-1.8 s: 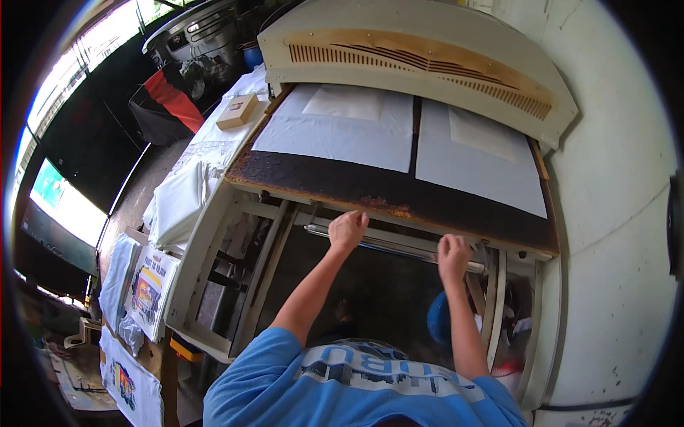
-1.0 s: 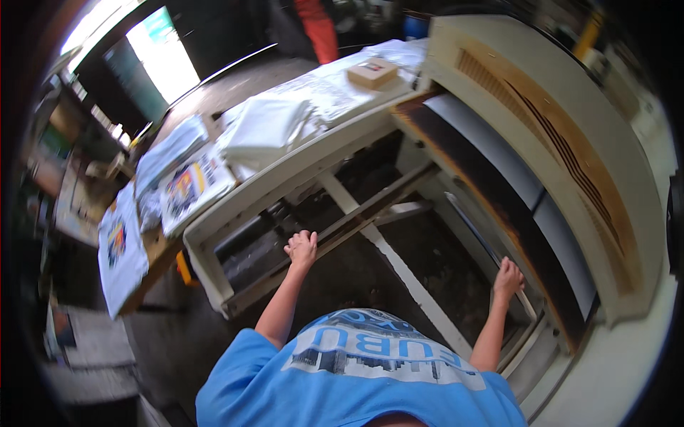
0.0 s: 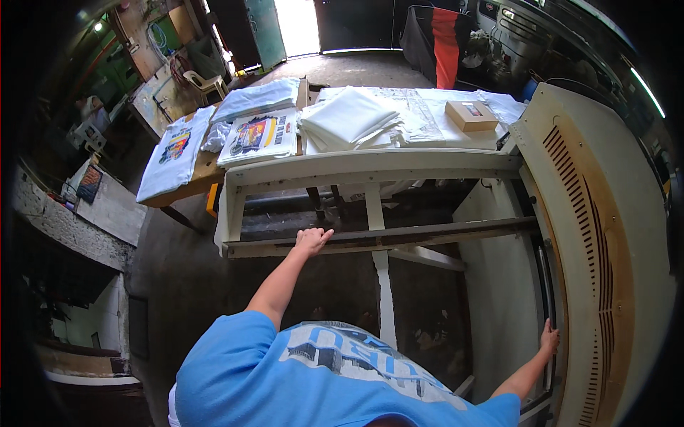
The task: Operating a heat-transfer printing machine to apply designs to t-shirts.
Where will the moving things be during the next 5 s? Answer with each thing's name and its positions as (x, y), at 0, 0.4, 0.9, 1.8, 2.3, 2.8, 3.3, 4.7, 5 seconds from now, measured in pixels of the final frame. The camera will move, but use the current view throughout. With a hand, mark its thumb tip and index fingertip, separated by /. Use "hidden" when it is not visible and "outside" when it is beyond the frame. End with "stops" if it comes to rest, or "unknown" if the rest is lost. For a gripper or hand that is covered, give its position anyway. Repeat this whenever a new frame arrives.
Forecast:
right hand: (548, 320)/(557, 331) (494, 319)/(513, 318) (463, 329)/(481, 321) (515, 327)/(534, 317) (528, 323)/(551, 311) unknown

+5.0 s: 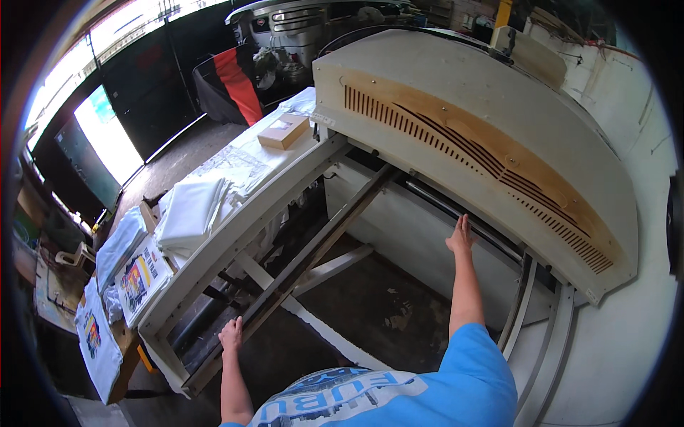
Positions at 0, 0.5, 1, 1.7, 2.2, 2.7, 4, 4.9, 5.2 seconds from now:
left hand: (239, 318)/(237, 327) (241, 318)/(239, 327) (256, 331)/(238, 320) outside outside outside (131, 354)/(125, 351) (118, 349)/(120, 348) (131, 356)/(128, 351)
right hand: (452, 241)/(462, 215) (452, 239)/(463, 214) (385, 280)/(389, 257) (220, 337)/(206, 321) (162, 336)/(152, 320) (159, 302)/(162, 290) (162, 317)/(167, 311) stops

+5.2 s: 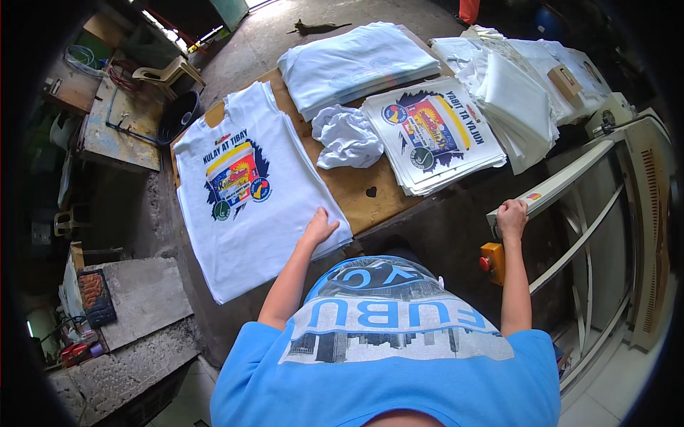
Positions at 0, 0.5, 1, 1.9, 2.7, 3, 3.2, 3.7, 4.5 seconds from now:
left hand: (337, 225)/(325, 215) (359, 215)/(353, 197) (360, 236)/(349, 210) (325, 235)/(326, 234) (330, 232)/(332, 229) (333, 240)/(334, 236) (331, 239)/(332, 235) (331, 239)/(333, 235) (295, 247)/(296, 243)
right hand: (505, 206)/(505, 207) (504, 208)/(503, 208) (505, 208)/(504, 208) (507, 202)/(506, 203) (505, 201)/(506, 202) (505, 204)/(508, 203) (504, 201)/(506, 201) (503, 189)/(506, 189) (501, 201)/(503, 200)

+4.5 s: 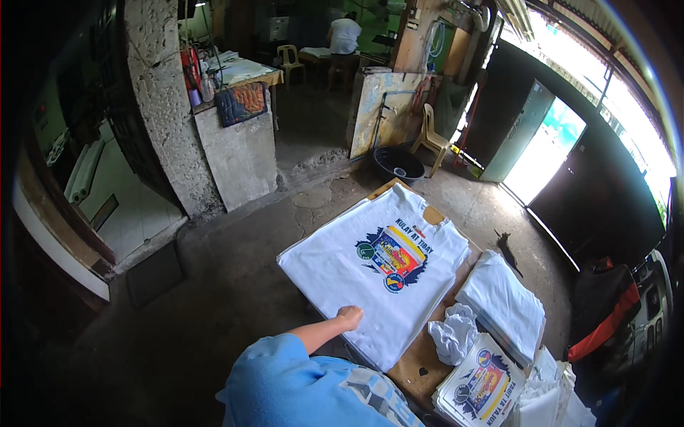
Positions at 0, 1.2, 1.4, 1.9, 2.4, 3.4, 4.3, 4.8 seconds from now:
left hand: (353, 323)/(355, 322) (352, 334)/(353, 333) (357, 321)/(358, 321) (361, 340)/(359, 339) (398, 315)/(399, 289) (384, 327)/(383, 328) (365, 344)/(366, 344) (380, 322)/(381, 322)

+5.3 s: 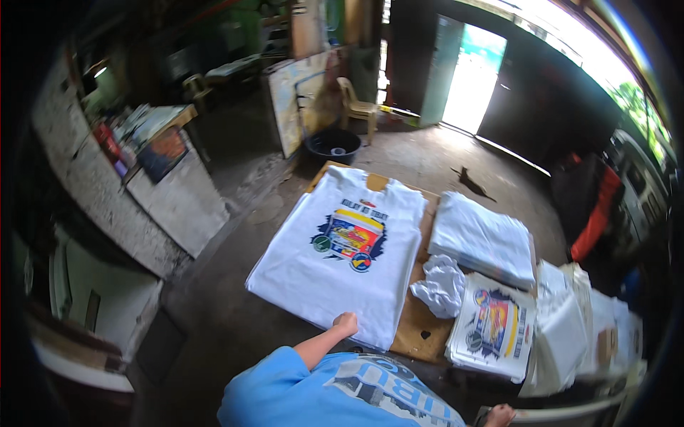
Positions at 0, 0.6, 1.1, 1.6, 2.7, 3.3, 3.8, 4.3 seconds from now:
left hand: (351, 325)/(351, 325) (349, 309)/(351, 309) (346, 312)/(345, 313) (347, 319)/(347, 320) (369, 331)/(366, 305) unknown

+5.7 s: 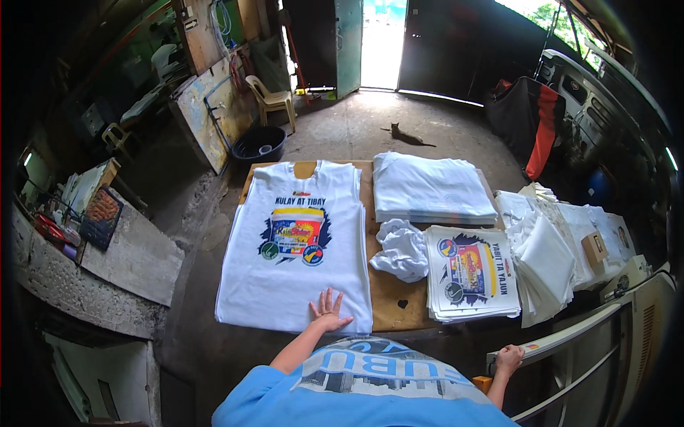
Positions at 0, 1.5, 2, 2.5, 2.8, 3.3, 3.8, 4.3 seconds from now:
right hand: (508, 349)/(505, 350) (507, 348)/(505, 349) (508, 348)/(505, 349) (506, 349)/(504, 349) (507, 346)/(505, 347) (508, 344)/(514, 340) (502, 391)/(495, 395) (499, 400)/(494, 407)

